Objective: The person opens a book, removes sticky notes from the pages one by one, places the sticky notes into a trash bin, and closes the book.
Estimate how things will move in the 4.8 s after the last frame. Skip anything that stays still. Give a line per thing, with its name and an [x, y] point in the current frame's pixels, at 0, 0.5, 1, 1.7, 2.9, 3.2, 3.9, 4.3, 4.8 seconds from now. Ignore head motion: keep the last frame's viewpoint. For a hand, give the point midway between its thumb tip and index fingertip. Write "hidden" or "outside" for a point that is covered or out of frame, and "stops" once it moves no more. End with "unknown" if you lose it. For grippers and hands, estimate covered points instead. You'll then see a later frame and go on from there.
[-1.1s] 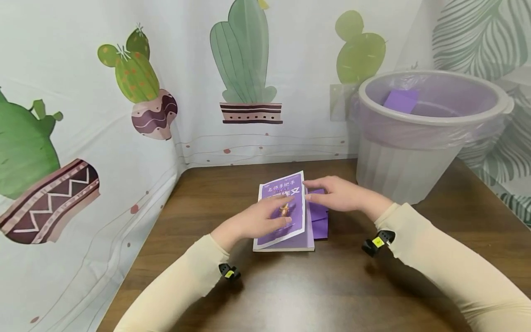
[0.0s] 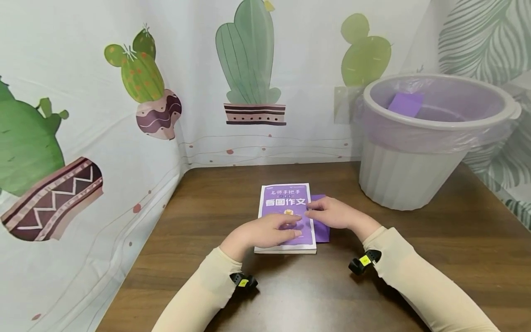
purple paperback book: [285, 219] [286, 218] [286, 218] [286, 216] [284, 217] [284, 217] [281, 217] [278, 215] [270, 214]
left hand: [295, 225] [298, 226] [296, 223] [294, 222] [288, 204] [287, 202] [267, 190] [253, 188] [238, 190]
right hand: [300, 209] [300, 209] [300, 207] [302, 200] [294, 197] [288, 200] [268, 198] [257, 202] [247, 211]

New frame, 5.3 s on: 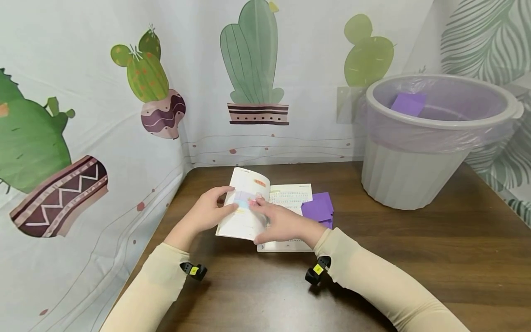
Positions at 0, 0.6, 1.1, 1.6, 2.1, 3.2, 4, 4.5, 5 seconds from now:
left hand: [231, 196] [231, 198] [234, 202] [239, 205] [242, 203] [247, 197] [270, 182] [282, 178] [283, 183]
right hand: [247, 220] [246, 228] [247, 230] [251, 231] [250, 237] [268, 234] [278, 226] [291, 203] [304, 197]

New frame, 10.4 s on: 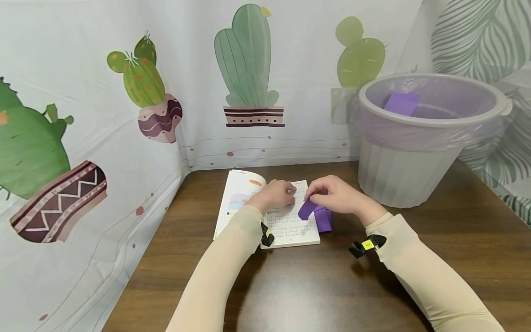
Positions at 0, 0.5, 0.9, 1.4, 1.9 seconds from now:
purple sticky note: [307, 209] [301, 201] [302, 191] [314, 165] hidden
right hand: [302, 199] [298, 191] [301, 181] [312, 152] unknown

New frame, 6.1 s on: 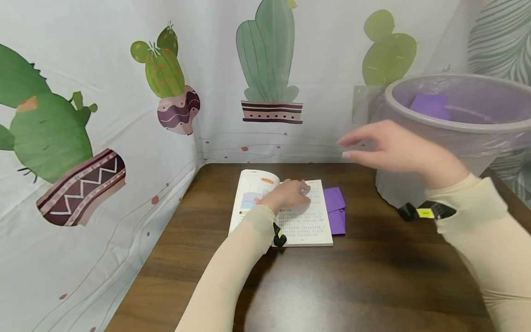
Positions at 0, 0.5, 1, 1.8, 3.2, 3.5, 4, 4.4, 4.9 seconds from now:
left hand: [303, 194] [304, 194] [304, 194] [304, 194] [304, 193] [305, 192] [301, 194] [288, 199] [269, 208]
right hand: [336, 151] [321, 186] [317, 197] [314, 202] [313, 206] stops

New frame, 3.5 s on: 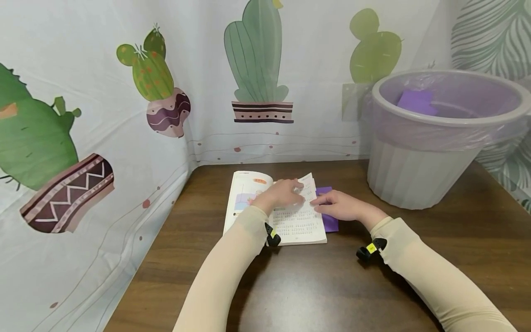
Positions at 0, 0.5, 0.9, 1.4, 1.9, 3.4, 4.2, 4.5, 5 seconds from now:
left hand: [298, 191] [294, 194] [281, 199] [262, 208] [259, 209] [255, 206] [246, 206] [243, 206] [238, 206]
right hand: [306, 206] [306, 206] [306, 207] [306, 206] [307, 205] [301, 185] [276, 182] [266, 184] [254, 193]

